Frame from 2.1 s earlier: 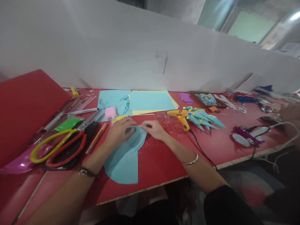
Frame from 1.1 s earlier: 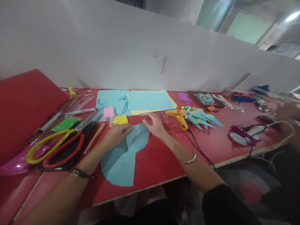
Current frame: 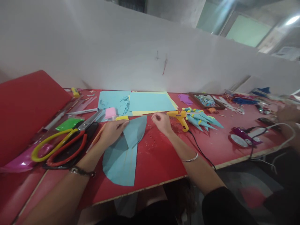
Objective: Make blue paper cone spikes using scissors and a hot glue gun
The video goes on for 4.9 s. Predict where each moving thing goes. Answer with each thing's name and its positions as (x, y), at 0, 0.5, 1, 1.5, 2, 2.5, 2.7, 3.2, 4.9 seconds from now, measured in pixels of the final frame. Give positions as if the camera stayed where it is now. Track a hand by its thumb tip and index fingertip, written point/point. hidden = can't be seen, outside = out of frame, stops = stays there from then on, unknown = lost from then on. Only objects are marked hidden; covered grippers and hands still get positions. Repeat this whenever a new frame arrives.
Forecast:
light blue curved paper piece: hidden (132, 131) (132, 132) (137, 130) (132, 130) (128, 135) (127, 134) (118, 130) (111, 112)
light blue paper quarter circle: hidden hidden hidden hidden hidden hidden hidden (140, 123) (148, 112)
right hand: (153, 118)/(151, 120) (137, 141)/(134, 123) (137, 129)/(136, 129) (142, 120)/(141, 122) (143, 120)/(141, 119) (141, 120)/(145, 126) (141, 119)/(146, 125) (149, 114)/(151, 120) (150, 115)/(153, 119)

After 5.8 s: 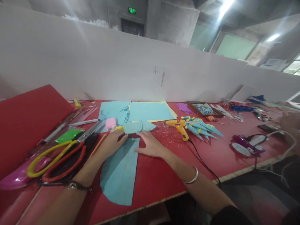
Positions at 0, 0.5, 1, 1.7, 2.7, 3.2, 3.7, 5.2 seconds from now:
light blue paper semicircle: (120, 171) (122, 168) (137, 127) (133, 133) (136, 136) (137, 135) (139, 135) (136, 137)
left hand: (130, 134)/(126, 138) (131, 134)/(131, 135) (127, 131)/(128, 129) (135, 138)/(136, 141) (137, 142)/(133, 149) (138, 140)/(136, 153) (138, 142)/(134, 155) (136, 141)/(134, 146)
right hand: (133, 150)/(135, 136) (132, 149)/(133, 147) (149, 126)/(152, 126) (136, 146)/(136, 141) (138, 137)/(138, 133) (140, 134)/(141, 134) (146, 127)/(148, 135) (142, 130)/(147, 138)

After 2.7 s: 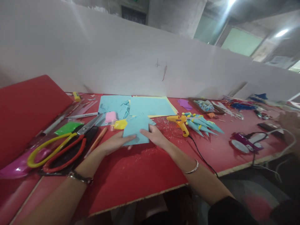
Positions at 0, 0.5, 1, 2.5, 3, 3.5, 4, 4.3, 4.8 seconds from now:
light blue paper semicircle: (136, 130) (137, 129) (139, 130) (136, 132) (141, 147) (142, 149) (132, 136) (136, 137) (138, 143)
left hand: (137, 136)/(132, 143) (138, 135)/(136, 147) (139, 136)/(133, 149) (136, 135)/(134, 140) (138, 135)/(133, 140) (139, 136)/(128, 142) (127, 127)/(117, 134) (128, 129)/(121, 137) (130, 132)/(128, 137)
right hand: (138, 131)/(138, 128) (140, 128)/(141, 128) (146, 122)/(148, 130) (142, 125)/(147, 133) (140, 136)/(141, 139) (142, 137)/(141, 140) (150, 126)/(150, 130) (141, 129)/(148, 134) (139, 130)/(147, 135)

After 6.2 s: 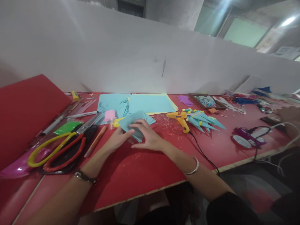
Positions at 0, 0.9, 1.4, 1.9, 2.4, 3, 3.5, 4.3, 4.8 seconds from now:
light blue paper semicircle: (132, 124) (131, 125) (135, 128) (134, 134) (131, 136) (131, 135) (130, 134) (134, 144) (133, 145)
left hand: (135, 129)/(134, 126) (132, 126)/(132, 129) (135, 127)/(135, 122) (129, 122)/(132, 123) (124, 121)/(123, 127) (125, 121)/(125, 126) (124, 120)/(123, 126) (132, 127)/(129, 134) (131, 125)/(128, 132)
right hand: (130, 148)/(128, 128) (135, 140)/(131, 130) (140, 126)/(141, 131) (140, 124)/(136, 127) (144, 121)/(143, 125) unknown

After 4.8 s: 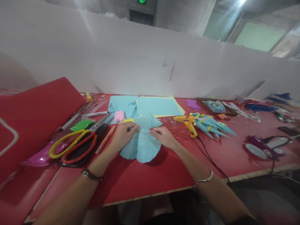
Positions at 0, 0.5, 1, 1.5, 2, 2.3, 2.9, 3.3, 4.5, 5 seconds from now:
light blue paper semicircle: (141, 144) (140, 134) (128, 130) (136, 120) (137, 120) (131, 116) (125, 112) hidden (152, 160) (147, 160)
light blue paper quarter circle: hidden hidden (151, 128) (158, 122) (158, 125) (156, 122) (157, 122) (159, 116) (154, 128) (154, 128)
left hand: (139, 126)/(136, 132) (131, 121)/(129, 127) (125, 118)/(125, 123) (124, 113)/(128, 111) (139, 126)/(134, 133) (133, 120)/(131, 132) (125, 116)/(126, 122) unknown
right hand: (149, 131)/(157, 138) (156, 125)/(159, 131) (161, 120)/(162, 126) (160, 120)/(161, 127) (165, 118)/(161, 118) (157, 124)/(155, 120) (162, 119)/(160, 118) (163, 120)/(161, 118) (162, 156)/(153, 158) (158, 192)/(149, 173)

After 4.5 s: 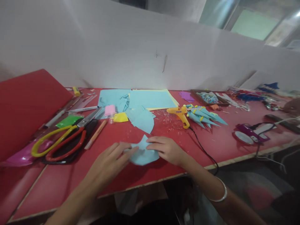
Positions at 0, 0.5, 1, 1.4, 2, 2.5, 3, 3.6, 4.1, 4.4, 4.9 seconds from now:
light blue paper semicircle: (143, 153) (138, 153) (133, 156) (143, 160) (148, 157) (147, 159) (148, 155) (148, 155) stops
left hand: (124, 155)/(137, 149) (132, 171)/(138, 172) (123, 173)/(134, 167) (125, 171)/(140, 164) (139, 171)/(148, 166) (140, 173)/(146, 166) (142, 167)/(146, 165) (143, 166)/(145, 166) (142, 166)/(144, 167) (144, 161)/(142, 162) (138, 161)/(131, 168)
right hand: (153, 148)/(144, 150) (148, 182)/(139, 165) (137, 180)/(135, 164) (158, 162)/(151, 164) (161, 163)/(152, 169) (161, 171)/(157, 168) (161, 168)/(161, 172) (166, 166)/(165, 170) (158, 166)/(157, 166) (156, 160)/(158, 164) (159, 160)/(162, 165)

